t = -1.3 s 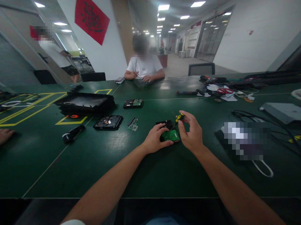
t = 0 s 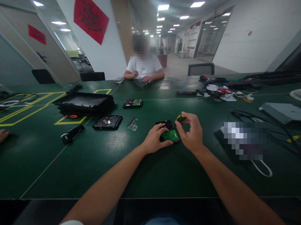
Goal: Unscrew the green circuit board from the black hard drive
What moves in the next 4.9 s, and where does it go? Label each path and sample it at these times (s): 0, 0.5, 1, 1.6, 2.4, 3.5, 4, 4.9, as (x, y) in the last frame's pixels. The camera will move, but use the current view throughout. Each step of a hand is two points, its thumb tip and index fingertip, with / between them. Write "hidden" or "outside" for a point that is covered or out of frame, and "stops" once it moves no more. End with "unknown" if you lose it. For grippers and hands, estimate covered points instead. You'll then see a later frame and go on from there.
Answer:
yellow and black screwdriver: (179, 119) (180, 119) (180, 119) (199, 110) (204, 112) (182, 118) stops
right hand: (178, 123)/(182, 112) (179, 123)/(182, 112) (178, 124)/(182, 111) (195, 114)/(205, 103) (200, 114)/(208, 105) (179, 122)/(185, 111) stops

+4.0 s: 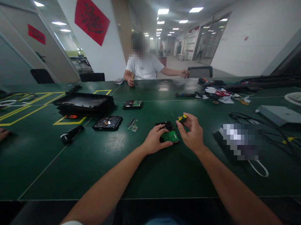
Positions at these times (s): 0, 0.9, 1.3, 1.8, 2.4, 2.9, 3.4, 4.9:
right hand: (178, 124)/(184, 113) (178, 124)/(183, 113) (177, 125)/(179, 112) (177, 124)/(180, 113) (178, 125)/(181, 114) (177, 125)/(181, 115) (177, 124)/(181, 116) (178, 122)/(176, 111)

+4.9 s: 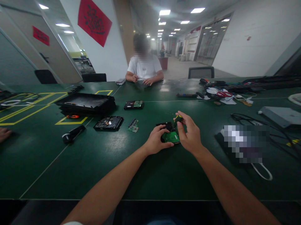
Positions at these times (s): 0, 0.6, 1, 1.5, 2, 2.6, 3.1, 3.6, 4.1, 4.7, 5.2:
yellow and black screwdriver: (177, 119) (182, 124) (179, 123) (179, 121) (180, 122) (181, 123) (178, 122) (181, 123) (195, 120) (182, 136) (182, 135)
right hand: (179, 123)/(177, 112) (178, 124)/(178, 115) (177, 125)/(179, 116) (179, 126)/(179, 114) (180, 126)/(180, 116) (178, 126)/(179, 116) (179, 126)/(179, 114) (178, 126)/(178, 115) (190, 120)/(195, 109) (176, 146)/(173, 129) (176, 143)/(172, 130)

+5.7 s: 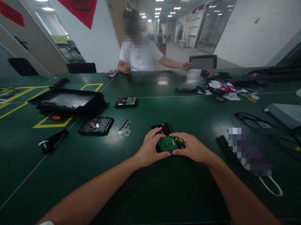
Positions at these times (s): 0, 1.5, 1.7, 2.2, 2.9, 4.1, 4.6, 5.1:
yellow and black screwdriver: (181, 142) (189, 131) (190, 118) (186, 117) (187, 120) (167, 133) (181, 130) (164, 128)
left hand: (170, 154)/(167, 137) (167, 144)/(166, 129) (167, 143)/(166, 128) (167, 143)/(166, 128) (168, 144)/(166, 129) (167, 145)/(164, 130) (167, 145)/(164, 129) (163, 155)/(164, 151)
right hand: (173, 152)/(169, 136) (184, 131)/(182, 121) (185, 117)/(188, 108) (181, 120)/(185, 110) (185, 123)/(183, 113) (164, 132)/(162, 130) (176, 129)/(175, 129) (161, 129)/(159, 130)

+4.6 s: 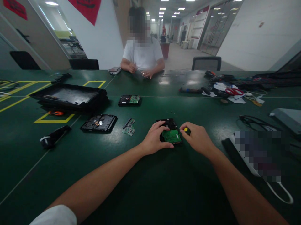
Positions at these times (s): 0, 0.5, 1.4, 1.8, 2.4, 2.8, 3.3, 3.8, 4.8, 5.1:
yellow and black screwdriver: (188, 131) (170, 128) (167, 129) (166, 131) (166, 131) (166, 132) (166, 131) (166, 130) (199, 116) (197, 118)
left hand: (173, 146)/(170, 129) (170, 156)/(171, 152) (167, 147)/(167, 146) (164, 144)/(165, 136) (164, 143)/(164, 136) (164, 143)/(164, 135) (164, 144)/(165, 135) (165, 143)/(165, 135) (175, 142)/(173, 129) (174, 142)/(173, 129)
right hand: (182, 130)/(181, 130) (167, 130)/(165, 130) (165, 130)/(162, 129) (165, 131)/(162, 130) (165, 130)/(163, 130) (165, 132)/(162, 130) (165, 131)/(163, 131) (164, 131)/(162, 130) (194, 120)/(201, 108) (192, 122)/(197, 109)

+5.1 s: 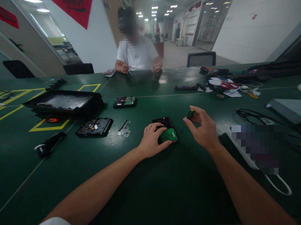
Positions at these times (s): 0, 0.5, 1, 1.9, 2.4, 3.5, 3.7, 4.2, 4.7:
yellow and black screwdriver: (190, 115) (191, 115) (191, 114) (181, 117) (179, 119) stops
right hand: (186, 120)/(190, 106) (188, 120)/(190, 106) (186, 120)/(194, 104) (178, 124)/(185, 109) (177, 125)/(183, 109) (176, 124)/(180, 110) stops

